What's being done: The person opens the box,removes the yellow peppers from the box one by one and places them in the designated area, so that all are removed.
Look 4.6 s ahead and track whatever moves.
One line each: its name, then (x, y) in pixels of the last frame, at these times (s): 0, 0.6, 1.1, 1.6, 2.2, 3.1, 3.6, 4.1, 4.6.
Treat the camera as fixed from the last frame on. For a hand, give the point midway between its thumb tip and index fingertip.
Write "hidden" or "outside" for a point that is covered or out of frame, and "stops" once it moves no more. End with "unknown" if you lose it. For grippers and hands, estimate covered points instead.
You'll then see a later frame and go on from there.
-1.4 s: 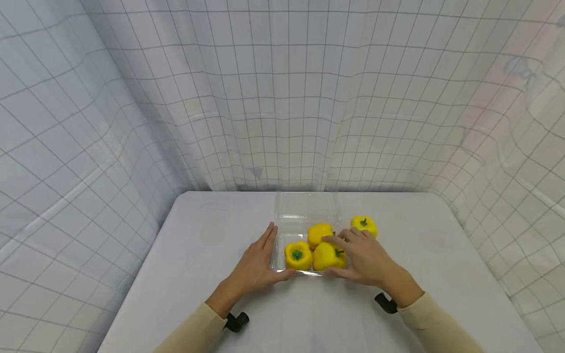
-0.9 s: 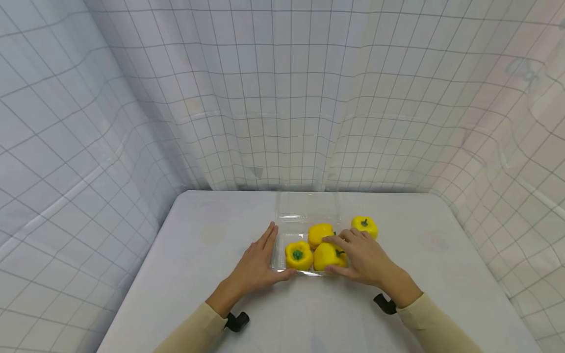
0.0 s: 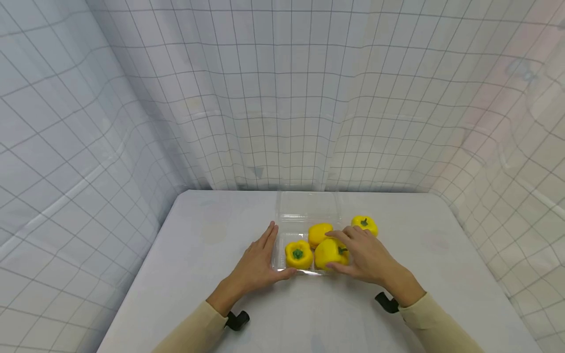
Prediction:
yellow bell pepper: (331, 253) (336, 251) (341, 247) (350, 241) (363, 234) (385, 221) (396, 218) stops
right hand: (319, 251) (325, 248) (330, 244) (337, 239) (351, 231) (375, 218) (384, 214) (386, 215) (386, 219)

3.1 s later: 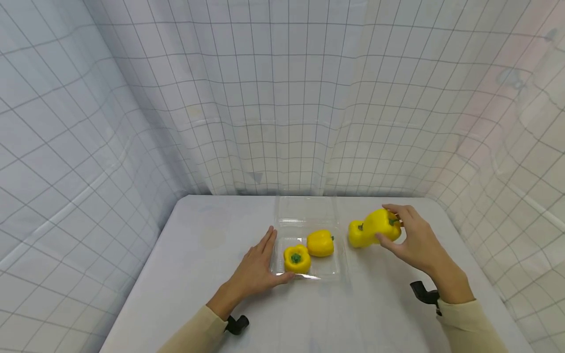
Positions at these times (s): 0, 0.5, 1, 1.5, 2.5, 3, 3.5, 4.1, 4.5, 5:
yellow bell pepper: (381, 226) (392, 222) (394, 222) (395, 226) (390, 232) (389, 233) stops
right hand: (372, 222) (381, 218) (383, 219) (382, 223) (376, 230) (374, 230) stops

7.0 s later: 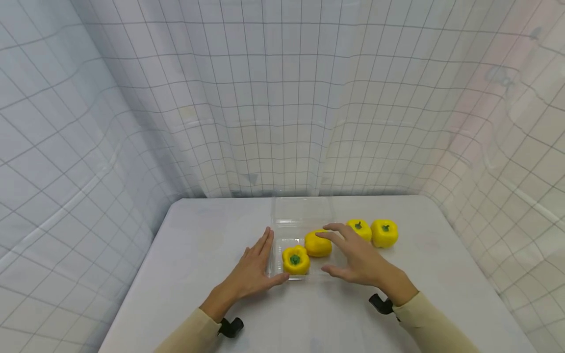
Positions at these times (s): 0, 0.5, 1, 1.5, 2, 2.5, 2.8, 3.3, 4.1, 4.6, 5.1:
right hand: (311, 252) (304, 254) (292, 256) (284, 259) (281, 259) (279, 259) (279, 259) (279, 259) (280, 258) (281, 257) (284, 256)

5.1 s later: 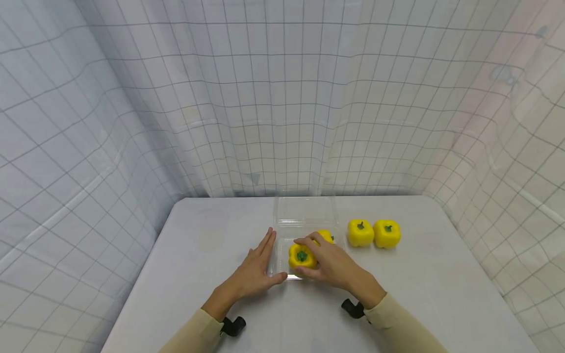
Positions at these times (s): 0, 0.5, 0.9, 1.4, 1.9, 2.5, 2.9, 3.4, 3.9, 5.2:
yellow bell pepper: (303, 257) (306, 256) (310, 254) (314, 251) (320, 250) (329, 249) (335, 247) (341, 246) (346, 244) (357, 242)
right hand: (286, 256) (290, 254) (294, 253) (298, 251) (305, 250) (314, 248) (320, 246) (326, 245) (331, 243) (343, 242)

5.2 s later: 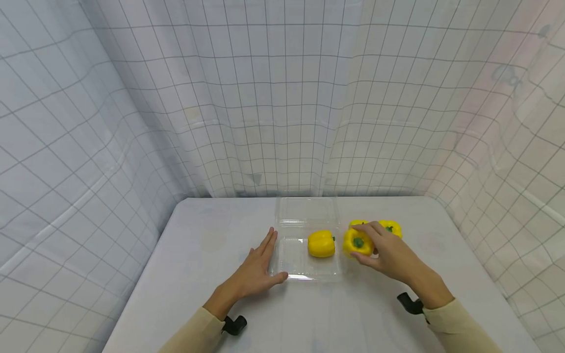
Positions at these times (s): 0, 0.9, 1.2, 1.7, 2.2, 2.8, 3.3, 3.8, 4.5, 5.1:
yellow bell pepper: (358, 242) (367, 246) (368, 248) (367, 253) (367, 256) (367, 258) stops
right hand: (344, 242) (352, 245) (352, 247) (352, 252) stops

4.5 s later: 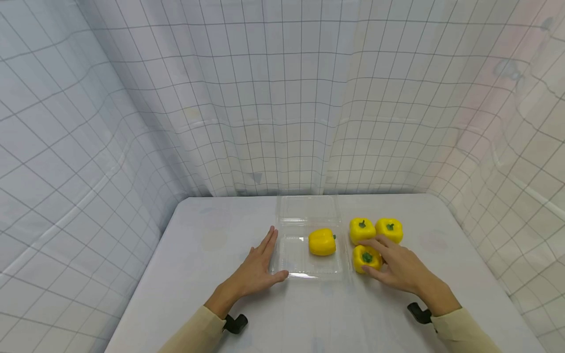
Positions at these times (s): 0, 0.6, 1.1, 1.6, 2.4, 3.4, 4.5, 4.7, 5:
right hand: (352, 256) (353, 254) (354, 251) (356, 248) (344, 245) (324, 241) (314, 242) stops

